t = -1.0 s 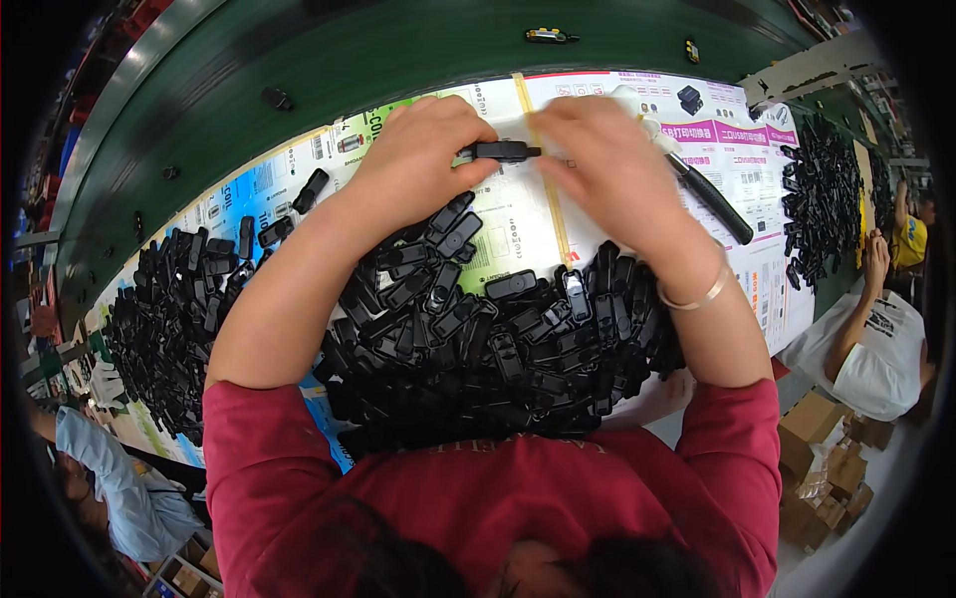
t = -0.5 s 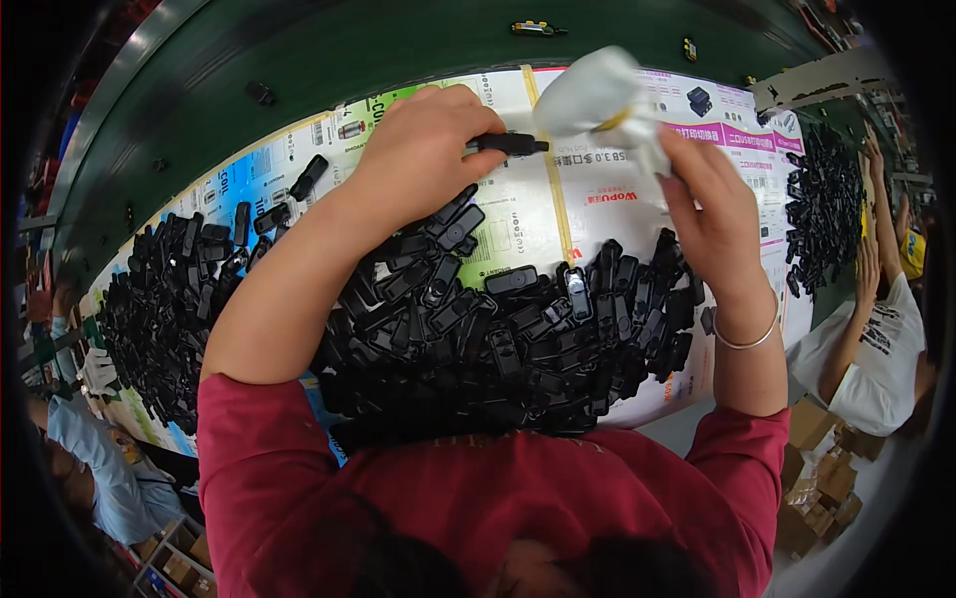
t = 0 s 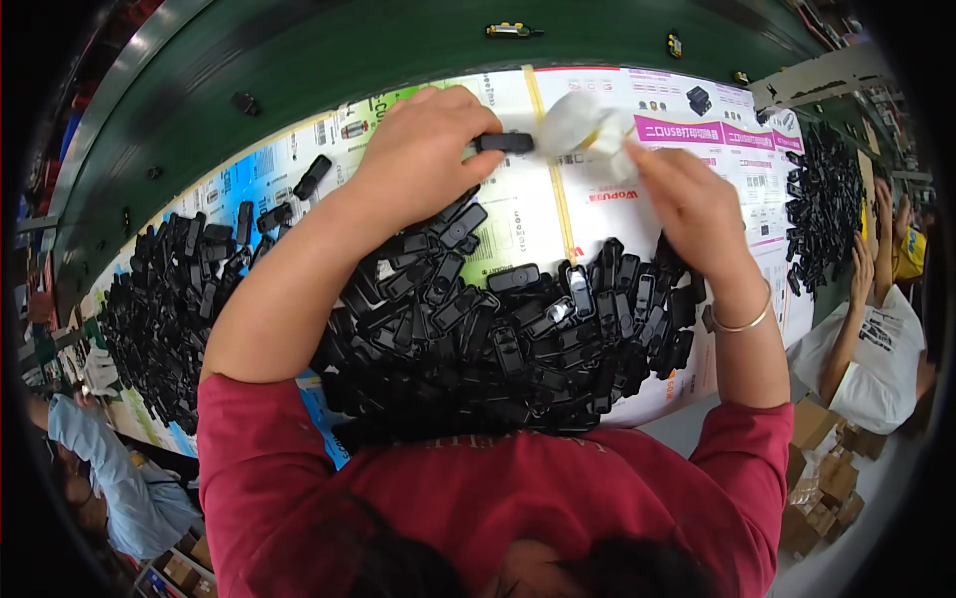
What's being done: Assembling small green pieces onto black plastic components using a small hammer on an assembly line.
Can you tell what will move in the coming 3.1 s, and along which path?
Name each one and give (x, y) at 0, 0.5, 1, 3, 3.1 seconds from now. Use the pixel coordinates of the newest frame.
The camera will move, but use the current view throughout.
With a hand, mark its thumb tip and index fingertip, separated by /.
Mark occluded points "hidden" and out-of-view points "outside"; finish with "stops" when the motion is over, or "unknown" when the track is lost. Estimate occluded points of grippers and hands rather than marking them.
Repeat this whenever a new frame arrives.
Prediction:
small hammer with cloth-wrapped head: (627, 148) (671, 142) (671, 142) (674, 151) (666, 150)
black plastic component: (503, 142) (359, 106) (254, 97) stops
black plastic cover shell: (512, 278) (508, 272) (561, 184) (519, 140) (519, 143)
black component with yellow and silver insert: (511, 30) (511, 30) (462, 35) (537, 147) (535, 150)
left hand: (488, 156)/(487, 131) (378, 42)/(372, 12) (452, 50)/(441, 30) (503, 159)/(503, 133) (503, 159)/(503, 133)
right hand: (649, 185)/(619, 149) (543, 277)/(504, 276) (570, 201)/(562, 168) (658, 173)/(629, 135) (656, 172)/(626, 137)

